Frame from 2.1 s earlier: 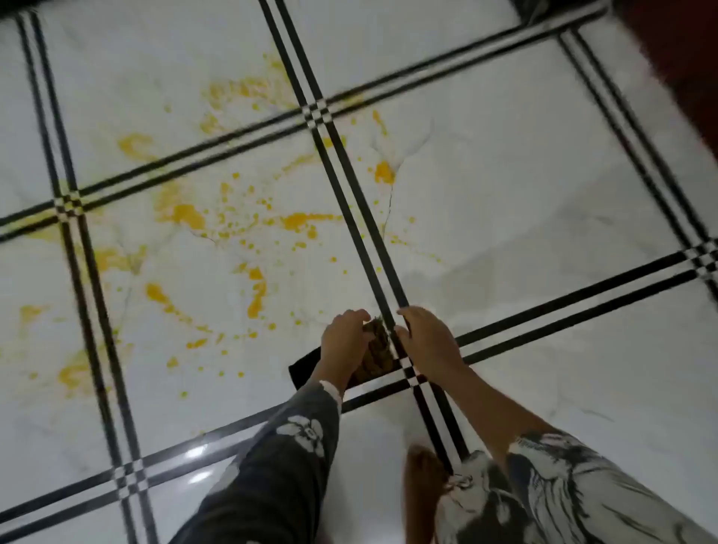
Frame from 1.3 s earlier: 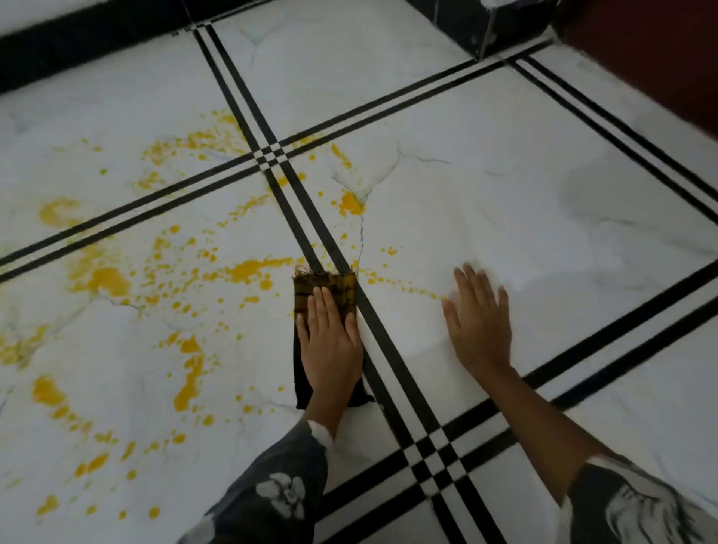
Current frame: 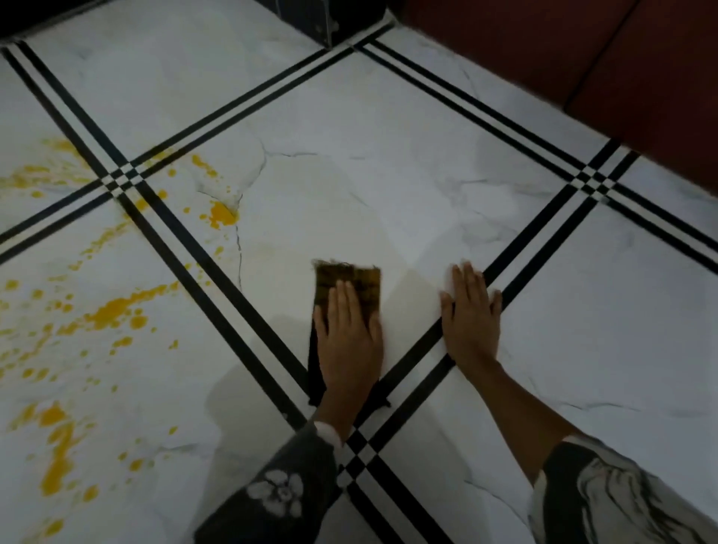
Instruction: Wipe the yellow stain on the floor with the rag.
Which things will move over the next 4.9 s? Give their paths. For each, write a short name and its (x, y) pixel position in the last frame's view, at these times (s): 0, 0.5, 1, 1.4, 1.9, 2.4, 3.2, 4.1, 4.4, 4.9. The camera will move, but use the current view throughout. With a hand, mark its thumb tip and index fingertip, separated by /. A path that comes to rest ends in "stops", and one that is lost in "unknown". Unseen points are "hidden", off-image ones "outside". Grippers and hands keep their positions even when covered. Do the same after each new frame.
dark brown and yellow checked rag: (347, 333) (238, 395) (190, 448) outside outside outside outside (41, 438) (130, 377) (160, 327)
left hand: (372, 314)/(346, 289) (257, 361)/(228, 346) (206, 410)/(182, 392) (154, 500)/(126, 481) (77, 525)/(44, 510) outside outside (52, 405)/(24, 385) (146, 355)/(136, 325) (181, 298)/(167, 273)
right hand: (443, 291)/(458, 267) (285, 301)/(291, 277) (213, 361)/(210, 331) (124, 449)/(109, 416) (86, 488)/(92, 439) outside/(31, 539) (106, 447)/(112, 402) (150, 367)/(159, 328) (188, 305)/(189, 275) (254, 272)/(262, 243)

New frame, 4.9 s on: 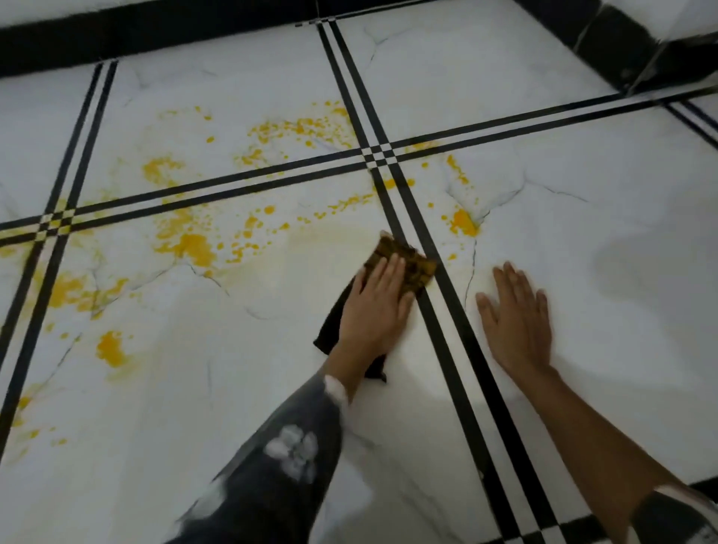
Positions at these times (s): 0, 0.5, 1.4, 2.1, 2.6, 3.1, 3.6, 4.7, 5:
dark brown and yellow checked rag: (375, 305) (401, 303) (435, 247) (437, 232) (465, 221) (451, 239) (477, 267) (387, 149) (431, 158)
left hand: (413, 289)/(400, 257) (440, 299)/(441, 263) (469, 232)/(455, 207) (467, 219)/(455, 195) (494, 202)/(478, 183) (486, 218)/(464, 199) (515, 255)/(501, 235) (405, 129)/(394, 113) (462, 143)/(459, 125)
right hand: (482, 296)/(499, 268) (481, 297)/(500, 271) (528, 251)/(540, 228) (529, 248)/(540, 228) (530, 243)/(557, 222) (539, 249)/(561, 231) (566, 254)/(588, 241) (464, 162)/(484, 149) (470, 152)/(484, 150)

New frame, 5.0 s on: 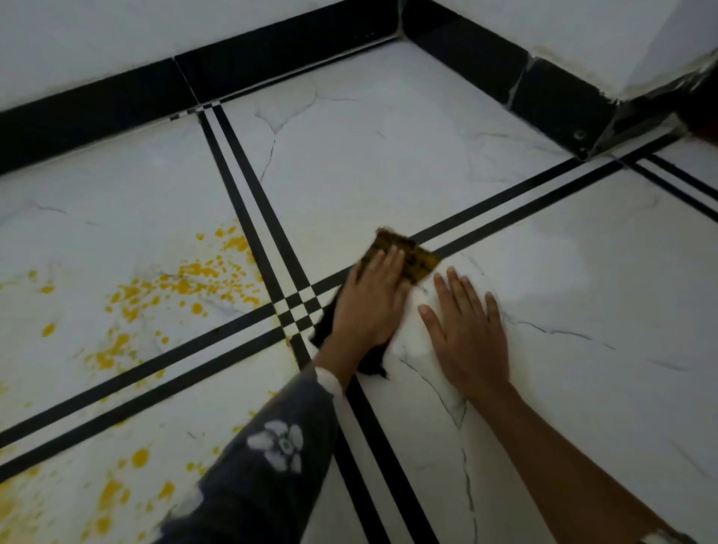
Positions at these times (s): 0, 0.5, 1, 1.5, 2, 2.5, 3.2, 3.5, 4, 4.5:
dark brown and yellow checked rag: (372, 301) (323, 377) (227, 468) (366, 511) (330, 478) (341, 426) (334, 367) (308, 381) (314, 372) (269, 346)
left hand: (409, 278)/(398, 246) (354, 348)/(338, 306) (275, 435)/(241, 376) (348, 443)/(378, 449) (219, 415)/(224, 386) (249, 436)/(242, 384) (229, 386)/(205, 348) (231, 383)/(206, 347) (220, 371)/(195, 345) (278, 310)/(249, 288)
right hand: (424, 306)/(439, 275) (406, 319)/(428, 284) (342, 434)/(361, 358) (429, 391)/(436, 346) (345, 420)/(372, 346) (300, 433)/(309, 373) (294, 372)/(308, 313) (275, 387)/(267, 339) (281, 354)/(283, 314) (329, 258)/(336, 229)

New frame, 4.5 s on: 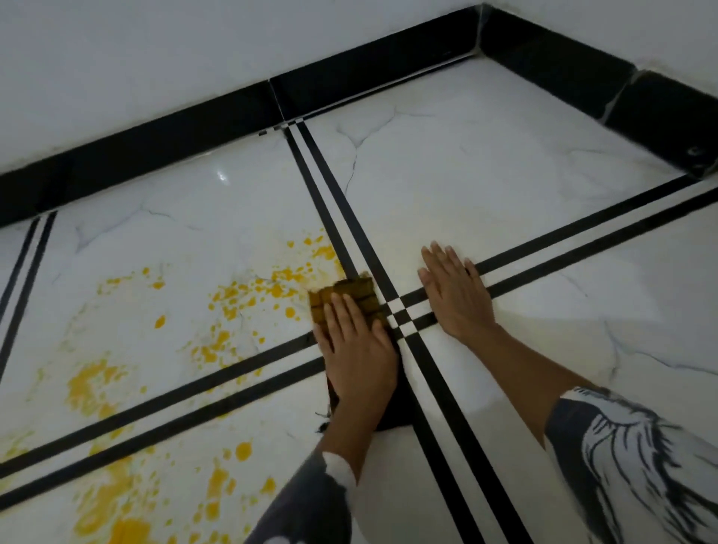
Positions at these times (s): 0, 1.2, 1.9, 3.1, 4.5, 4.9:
dark brown and yellow checked rag: (360, 354) (298, 278) (306, 313) (212, 404) outside (149, 533)
left hand: (373, 319)/(340, 295) (313, 247)/(291, 232) (331, 282)/(317, 256) (217, 359)/(183, 350) outside/(83, 533) (166, 484)/(147, 447)
right hand: (421, 271)/(426, 243) (422, 274)/(424, 244) (420, 274)/(427, 243) (324, 306)/(328, 273) (267, 490)/(291, 406) (262, 464)/(277, 401)

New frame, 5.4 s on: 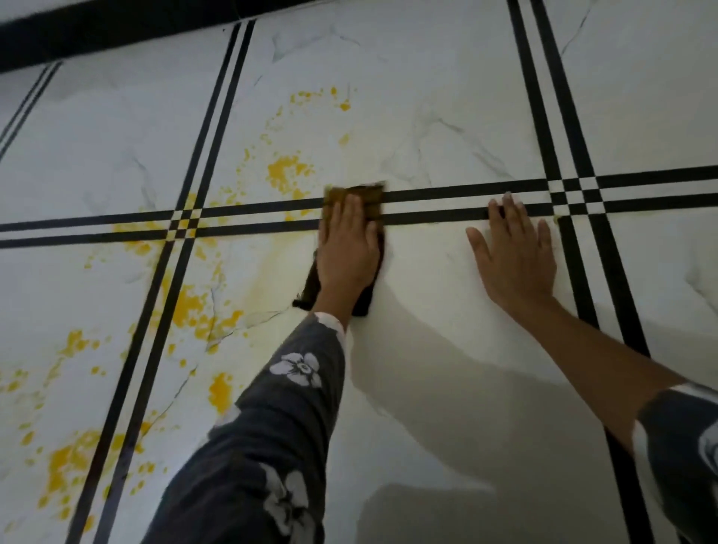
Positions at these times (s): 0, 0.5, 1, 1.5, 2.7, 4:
dark brown and yellow checked rag: (347, 250) (340, 270) (422, 246) (532, 307) (457, 233) (395, 190)
left hand: (369, 220)/(350, 196) (361, 231)/(327, 216) (469, 215)/(425, 190) (607, 307)/(613, 271) (351, 217)/(321, 192) (347, 210)/(323, 196)
right hand: (472, 232)/(497, 200) (474, 237)/(501, 202) (515, 245)/(539, 211) (649, 274)/(667, 244) (403, 212)/(426, 189) (366, 172)/(378, 160)

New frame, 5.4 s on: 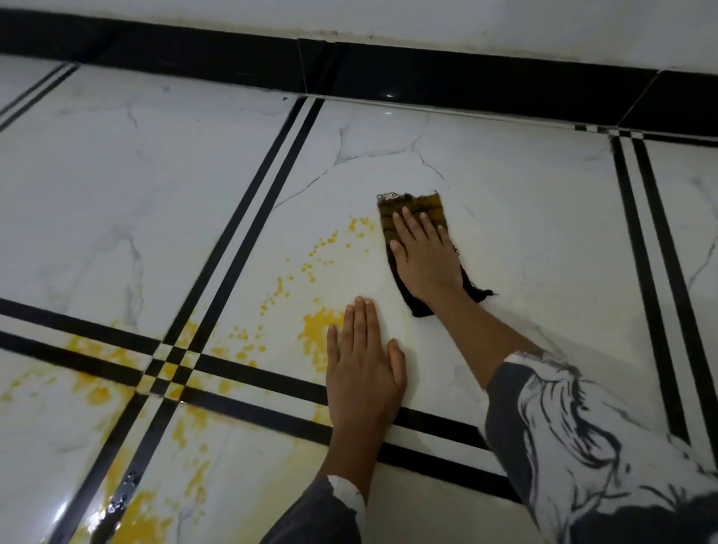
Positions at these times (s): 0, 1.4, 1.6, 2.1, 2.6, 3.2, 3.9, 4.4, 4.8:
dark brown and yellow checked rag: (424, 255) (356, 248) (372, 273) (373, 328) (391, 374) (401, 375) (449, 398) outside outside
left hand: (390, 340)/(363, 304) (365, 228)/(332, 208) (392, 251)/(361, 221) (390, 301)/(364, 268) (409, 351)/(385, 310) (423, 350)/(392, 308) (481, 391)/(457, 333) outside outside
right hand: (395, 240)/(397, 210) (428, 253)/(434, 226) (425, 253)/(433, 224) (427, 256)/(434, 232) (438, 303)/(450, 272) (574, 347)/(589, 317) (564, 359)/(585, 326) (316, 495)/(336, 418) outside/(256, 474)

